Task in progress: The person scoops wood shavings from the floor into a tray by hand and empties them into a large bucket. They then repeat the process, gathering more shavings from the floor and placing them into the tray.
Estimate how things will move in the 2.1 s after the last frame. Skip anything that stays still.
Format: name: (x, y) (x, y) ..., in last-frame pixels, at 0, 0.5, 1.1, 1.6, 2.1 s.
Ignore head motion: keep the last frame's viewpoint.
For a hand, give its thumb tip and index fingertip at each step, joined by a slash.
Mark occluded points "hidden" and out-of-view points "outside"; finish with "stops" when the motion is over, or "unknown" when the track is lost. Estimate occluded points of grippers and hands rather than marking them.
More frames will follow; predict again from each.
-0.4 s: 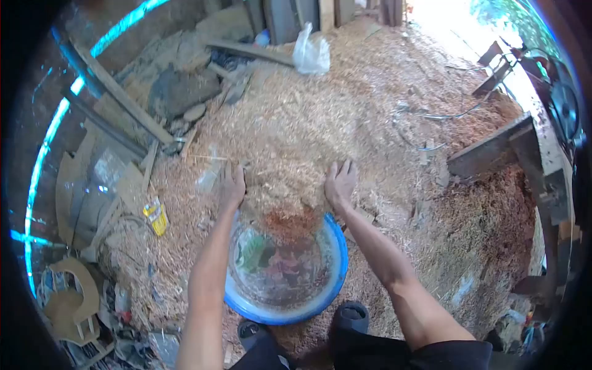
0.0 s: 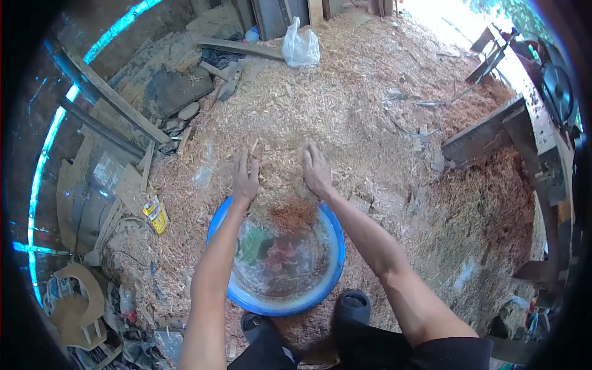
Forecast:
pile of wood shavings: (280, 179) (281, 159) (277, 149) (277, 156) (276, 176)
left hand: (255, 162)/(245, 151) (254, 138)/(244, 124) (261, 132)/(255, 120) (262, 141)/(257, 132) (259, 153)/(255, 148)
right hand: (307, 151)/(316, 142) (311, 123)/(319, 113) (287, 116)/(293, 104) (286, 125)/(290, 114) (283, 146)/(285, 137)

